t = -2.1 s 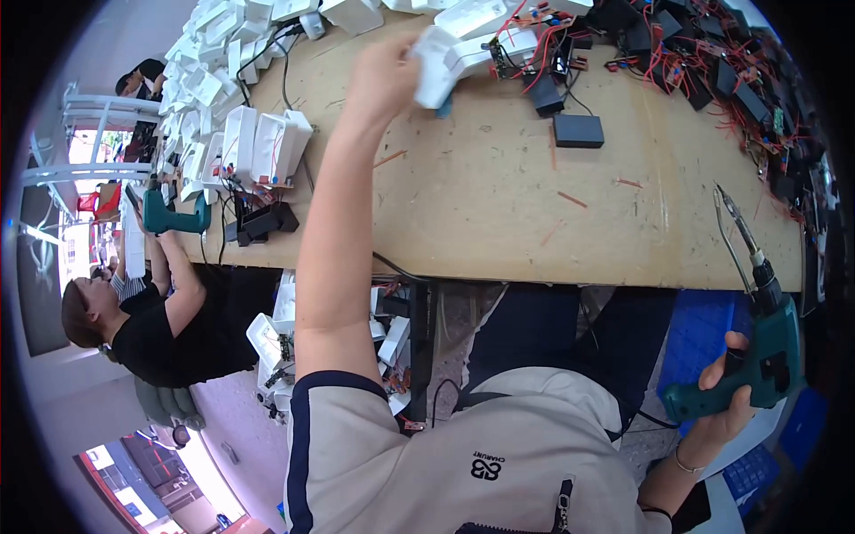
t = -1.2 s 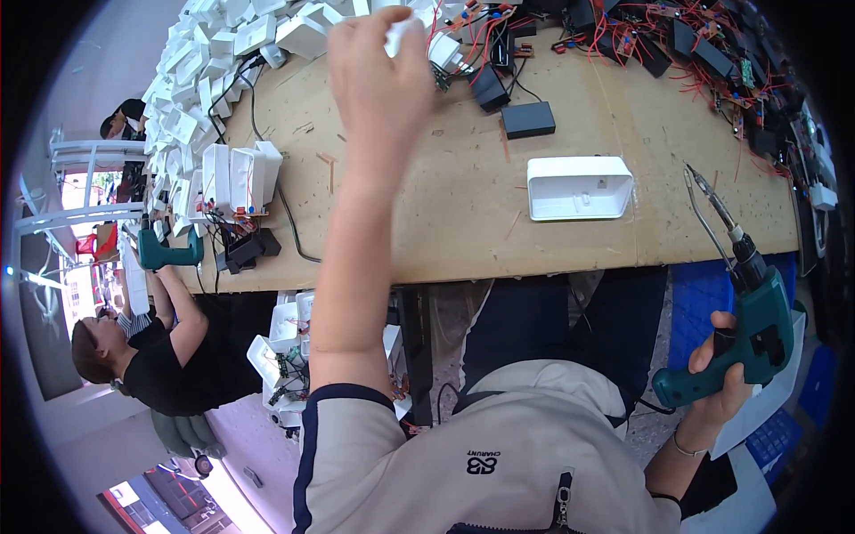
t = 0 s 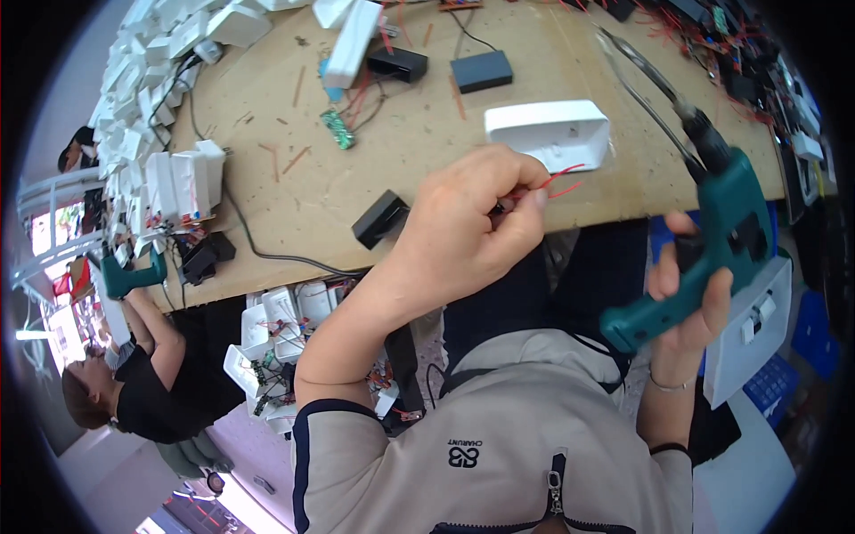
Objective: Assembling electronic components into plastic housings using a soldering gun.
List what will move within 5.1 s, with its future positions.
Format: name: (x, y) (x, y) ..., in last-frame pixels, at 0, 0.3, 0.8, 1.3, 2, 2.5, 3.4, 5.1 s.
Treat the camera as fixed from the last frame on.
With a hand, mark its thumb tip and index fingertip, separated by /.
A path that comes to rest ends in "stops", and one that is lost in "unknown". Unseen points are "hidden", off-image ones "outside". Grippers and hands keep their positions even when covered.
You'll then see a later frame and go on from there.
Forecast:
teal soldering gun: (728, 220) (686, 175) (668, 164) (686, 189) (668, 171) (732, 236) (683, 315) (670, 287)
white plastic housing: (548, 136) (548, 136) (548, 136) (548, 136) (548, 136) (548, 136) (567, 125) (567, 121)
black box wired to a circuit board: (381, 219) (405, 232) (412, 229) (417, 229) (402, 230) (410, 230) stops
left hand: (533, 201)/(535, 191) (548, 194)/(549, 187) (566, 190)/(572, 172) (575, 200)/(588, 177) (564, 206)/(571, 185) (563, 187)/(567, 169) (556, 146)/(549, 132) (561, 144)/(552, 134)
right hand: (727, 276)/(692, 198) (692, 215)/(655, 144) (677, 190)/(640, 132) (691, 234)/(649, 158) (671, 196)/(641, 142) (719, 281)/(702, 209) (641, 363)/(649, 300) (608, 349)/(637, 297)

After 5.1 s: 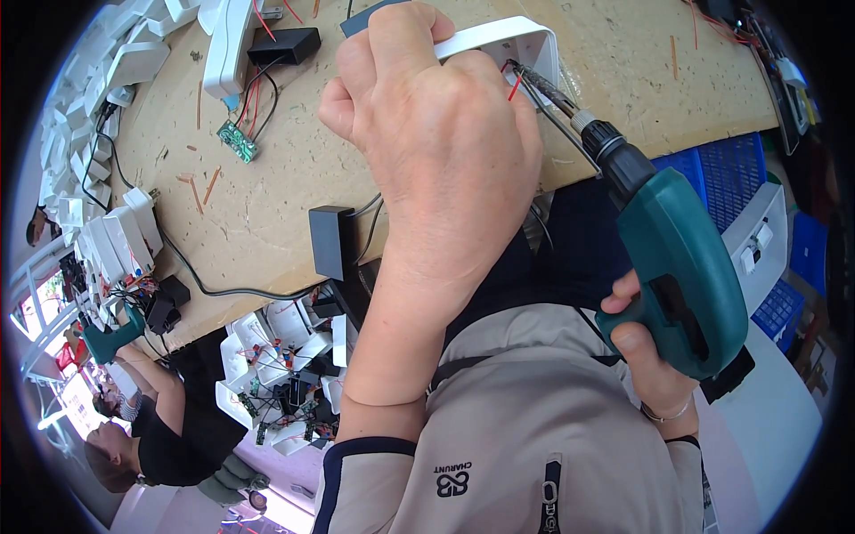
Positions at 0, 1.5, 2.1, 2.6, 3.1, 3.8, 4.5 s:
teal soldering gun: (675, 254) (677, 254) (714, 304) (727, 295) (731, 296) (709, 301) (702, 261)
white plastic housing: (505, 56) (508, 57) (506, 57) (491, 69) (480, 73) (496, 63) (508, 62)
left hand: (504, 89)/(490, 78) (512, 97)/(493, 77) (519, 99)/(498, 73) (510, 131)/(495, 88) (503, 138)/(513, 121) (490, 90)/(489, 79) (480, 75)/(479, 66)
right hand: (605, 339)/(634, 269) (610, 337)/(648, 238) (642, 384)/(682, 275) (671, 361)/(707, 260) (676, 359)/(709, 259) (647, 375)/(678, 275) (648, 344)/(672, 243)

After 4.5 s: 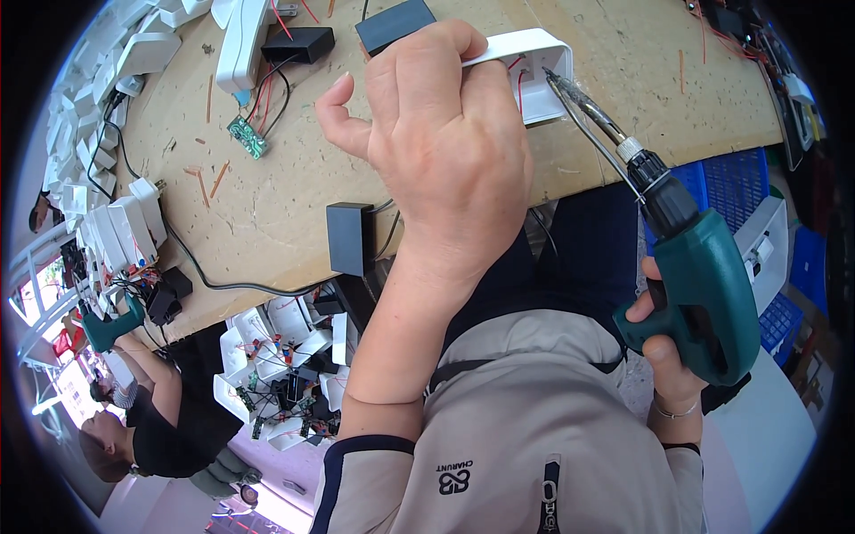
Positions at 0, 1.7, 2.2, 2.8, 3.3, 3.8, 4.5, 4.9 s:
teal soldering gun: (700, 274) (697, 249) (700, 259) (698, 259) (720, 310) (756, 291) (753, 269) (756, 257)
white plastic housing: (518, 72) (517, 70) (518, 70) (517, 70) (510, 72) (475, 112) (95, 246) (89, 247)
black box wired to a circuit board: (350, 238) (352, 237) (353, 237) (352, 239) (355, 234) (340, 244) (165, 286) (139, 299)
left hand: (490, 83)/(489, 75) (497, 89)/(497, 77) (501, 90)/(497, 77) (506, 90)/(501, 79) (523, 111)/(521, 73) (421, 136)/(368, 70) (91, 261)/(97, 270) (124, 106)/(133, 94)
right hand: (643, 352)/(672, 255) (631, 319)/(671, 250) (636, 336)/(672, 239) (631, 330)/(657, 267) (659, 378)/(688, 278) (709, 347)/(735, 268) (712, 322)/(728, 244) (716, 316)/(729, 230)

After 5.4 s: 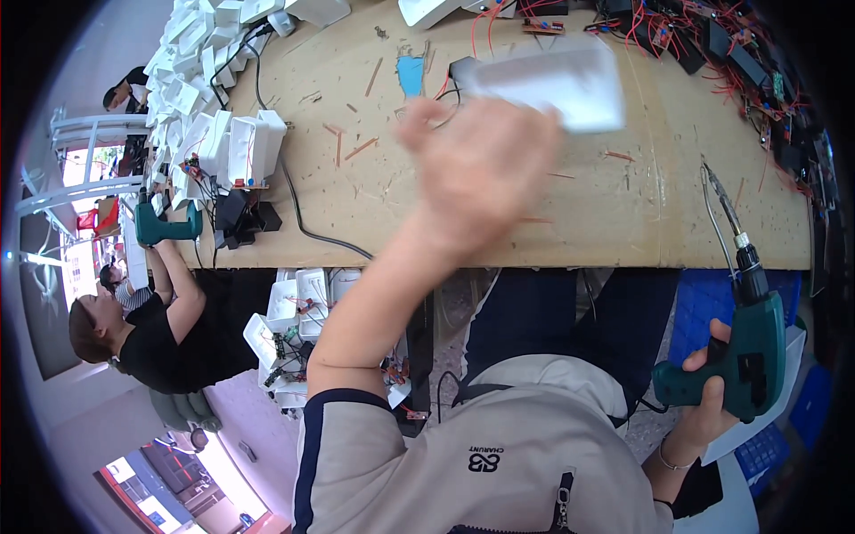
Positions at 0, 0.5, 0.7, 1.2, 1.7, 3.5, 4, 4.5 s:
teal soldering gun: (755, 340) (754, 349) (753, 353) (757, 349) (751, 361) (743, 266) (729, 252) (729, 251)
white plastic housing: (550, 87) (616, 168) stops
black box wired to a circuit board: (464, 71) (464, 71) (464, 71) (430, 123) (436, 118) (495, 189) stops
left hand: (529, 144)/(544, 124) (579, 225)/(594, 208) (431, 125)/(426, 89) (486, 197)/(436, 144) (463, 215)/(489, 183) (617, 230)/(625, 223) (623, 232)/(627, 228) (614, 228)/(617, 224)
right hand: (716, 376)/(745, 322) (715, 383)/(745, 328) (714, 386)/(745, 334) (714, 384)/(745, 322) (708, 394)/(743, 334) (740, 320)/(715, 227) (734, 308)/(697, 220) (734, 306)/(697, 219)

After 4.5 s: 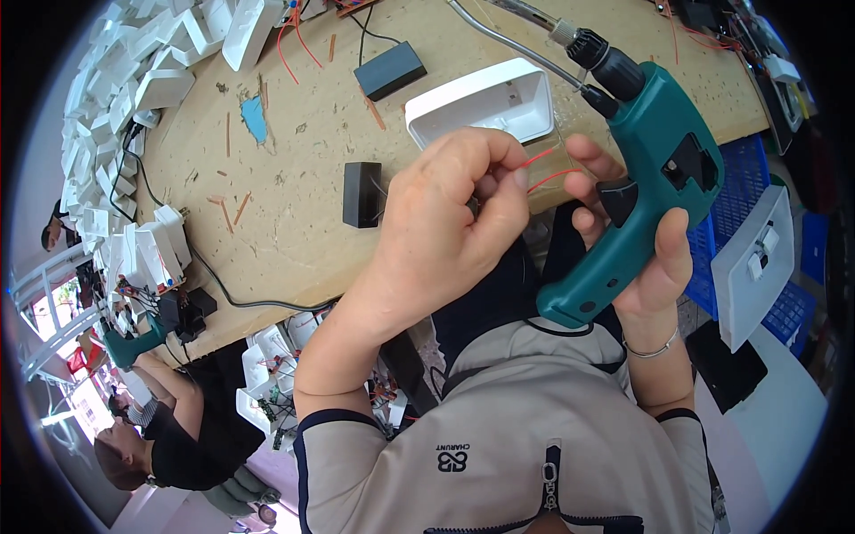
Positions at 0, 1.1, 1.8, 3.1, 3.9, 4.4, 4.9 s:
teal soldering gun: (664, 147) (652, 124) (708, 296) (676, 255) stops
white plastic housing: (481, 105) (481, 105) (500, 96) stops
left hand: (506, 177)/(508, 170) (531, 188)/(534, 169) (497, 124)/(487, 115) stops
right hand: (693, 213)/(610, 123) (684, 169)/(608, 100) (668, 366)/(675, 275) (628, 326)/(649, 241) (622, 322)/(639, 265) (623, 322)/(645, 249) (625, 330)/(656, 238)

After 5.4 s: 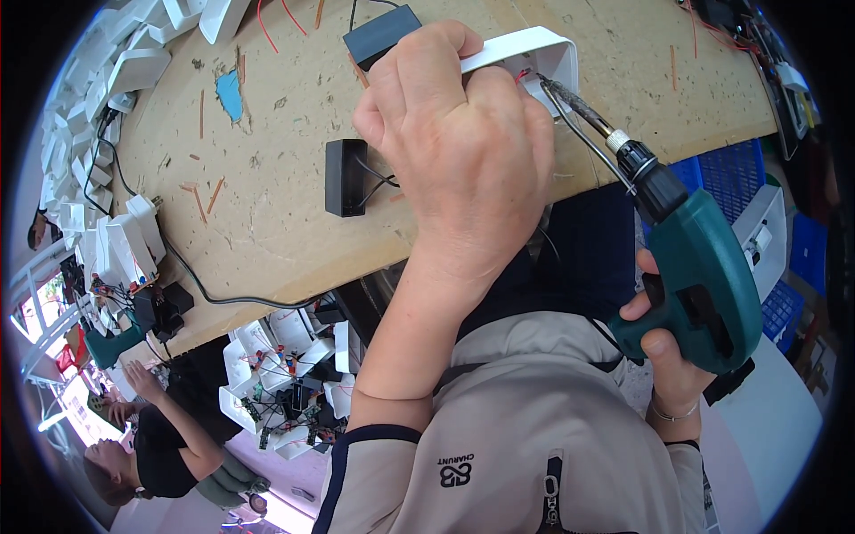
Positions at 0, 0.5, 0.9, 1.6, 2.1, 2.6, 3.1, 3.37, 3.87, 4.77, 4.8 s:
teal soldering gun: (700, 264) (706, 274) (704, 267) (705, 266) (728, 308) (739, 304) (720, 312) (712, 298) (703, 275) (701, 255) (702, 255)
white plastic housing: (521, 67) (523, 68) (522, 68) (521, 67) (508, 78) (499, 88) (499, 88) (522, 75) (525, 74) stops
left hand: (512, 97)/(500, 92) (508, 94)/(502, 86) (520, 99)/(501, 95) (509, 95)/(504, 84) (510, 119)/(508, 90) (533, 176)/(549, 134) (513, 113)/(513, 98) (511, 87)/(507, 76) (507, 79)/(502, 69) stops
right hand: (646, 341)/(675, 241) (658, 345)/(681, 247) (657, 340)/(680, 243) (656, 337)/(678, 242) (671, 376)/(691, 273) (687, 377)/(705, 271) (669, 377)/(687, 278) (651, 365)/(682, 269) (648, 341)/(671, 249) (644, 323)/(665, 252) (641, 324)/(664, 256)

